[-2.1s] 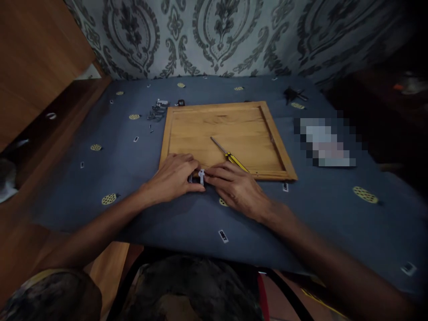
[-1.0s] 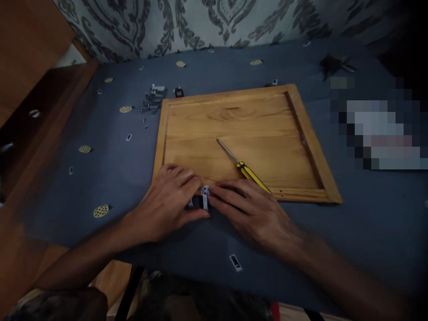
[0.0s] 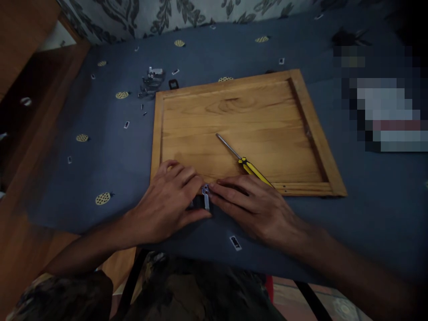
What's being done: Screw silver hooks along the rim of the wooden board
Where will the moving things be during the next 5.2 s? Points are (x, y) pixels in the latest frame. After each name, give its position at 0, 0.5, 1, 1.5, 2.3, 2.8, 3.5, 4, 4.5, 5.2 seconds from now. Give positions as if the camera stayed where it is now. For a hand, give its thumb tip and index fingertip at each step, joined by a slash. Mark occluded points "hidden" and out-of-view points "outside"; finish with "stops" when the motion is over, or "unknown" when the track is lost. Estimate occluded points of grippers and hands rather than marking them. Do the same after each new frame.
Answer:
silver four-hook rail: (202, 196) (204, 195) (204, 195) (204, 195) (204, 196) (204, 197) (204, 196) (204, 196) (200, 195) (193, 199)
left hand: (209, 209)/(199, 192) (214, 207)/(202, 192) (214, 206)/(204, 192) (215, 206)/(205, 191) (215, 205)/(204, 190) (211, 205)/(203, 191) (208, 203)/(202, 191) (210, 204)/(203, 193) (216, 219)/(201, 188) (199, 223)/(195, 193)
right hand: (221, 203)/(206, 197) (225, 202)/(210, 198) (223, 201)/(210, 198) (223, 202)/(209, 199) (226, 205)/(208, 198) (225, 205)/(208, 199) (227, 203)/(210, 198) (224, 205)/(208, 199) (222, 203)/(208, 202) (218, 206)/(205, 206)

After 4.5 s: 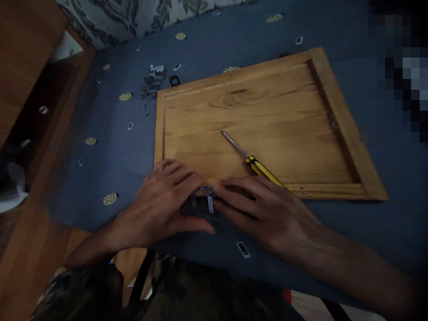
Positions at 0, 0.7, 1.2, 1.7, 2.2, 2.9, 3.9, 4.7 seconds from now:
silver four-hook rail: (202, 197) (196, 200) (196, 200) (196, 200) (194, 199) (194, 198) (199, 202) (193, 199)
left hand: (218, 224)/(203, 190) (202, 227)/(198, 195) (205, 221)/(195, 195) (209, 222)/(198, 192) (192, 222)/(191, 197) (195, 219)/(190, 194) (215, 219)/(205, 197) (207, 227)/(192, 192)
right hand: (226, 206)/(211, 204) (221, 210)/(208, 209) (218, 212)/(208, 211) (219, 214)/(209, 211) (221, 216)/(208, 209) (224, 212)/(208, 208) (220, 211)/(208, 209) (230, 210)/(210, 210)

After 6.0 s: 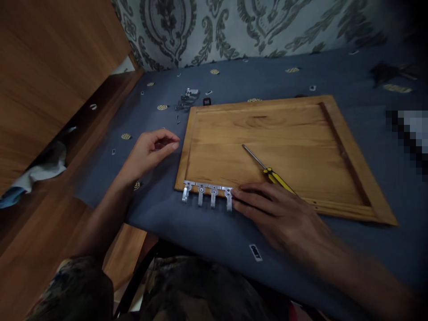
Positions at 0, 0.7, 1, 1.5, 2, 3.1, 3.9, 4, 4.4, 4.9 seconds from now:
silver four-hook rail: (207, 192) (207, 192) (207, 192) (207, 192) (207, 192) (207, 192) (215, 197) stops
small screw: hidden (177, 121) (177, 123) (200, 137) (228, 187) hidden (228, 190) stops
left hand: (182, 145)/(179, 144) (179, 124)/(175, 118) (178, 125)/(176, 124) (200, 135)/(195, 139) (219, 186)/(219, 189) (227, 188)/(222, 190) (231, 220)/(222, 192) (230, 218)/(223, 192) stops
right hand: (248, 204)/(226, 205) (252, 205)/(226, 204) (248, 204)/(226, 206) (245, 204)/(229, 206) (243, 203)/(227, 205) (241, 205)/(227, 205) (239, 207)/(227, 207) (240, 206)/(227, 206) (242, 205)/(228, 205) (244, 205)/(225, 205)

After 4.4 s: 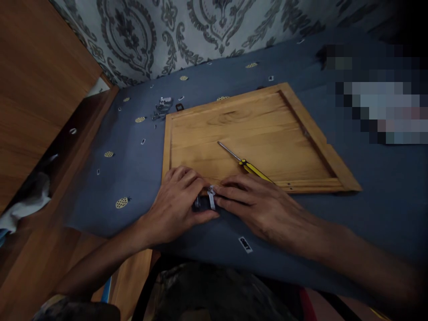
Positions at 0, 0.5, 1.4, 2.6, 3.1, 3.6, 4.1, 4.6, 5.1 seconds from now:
yellow and black screwdriver: (245, 165) (245, 165) (245, 165) (245, 165) (245, 165) (246, 167) (268, 160) (247, 132) (256, 155)
right hand: (225, 201)/(214, 203) (226, 200)/(210, 204) (225, 199)/(211, 203) (225, 200)/(210, 203) (256, 186)/(231, 180) (268, 190)/(249, 183) (289, 170)/(281, 169) (232, 132)/(240, 130) (247, 152)/(235, 157)

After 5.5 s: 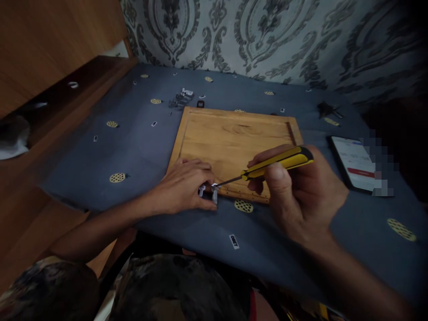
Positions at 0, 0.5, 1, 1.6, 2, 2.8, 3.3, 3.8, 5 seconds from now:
yellow and black screwdriver: (263, 169) (256, 169) (251, 164) (257, 167) (245, 172) (269, 165) (262, 166) (256, 171) (247, 164)
right hand: (268, 163)/(254, 167) (253, 163)/(246, 167) (236, 154)/(251, 161) (240, 161)/(246, 168) (226, 170)/(234, 172) (258, 154)/(259, 163) (252, 157)/(254, 165) (233, 169)/(247, 171) (229, 171)/(233, 165)

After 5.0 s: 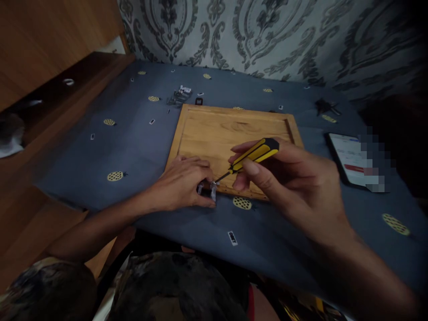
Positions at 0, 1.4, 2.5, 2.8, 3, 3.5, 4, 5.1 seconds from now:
yellow and black screwdriver: (245, 160) (249, 162) (247, 162) (275, 158) (267, 161) (258, 163) (249, 162) (248, 158)
right hand: (227, 167)/(231, 161) (233, 163)/(243, 168) (229, 166)/(237, 163) (260, 145)/(273, 163) (251, 149)/(267, 166) (240, 153)/(253, 165) (235, 165)/(244, 162) (226, 159)/(250, 164)

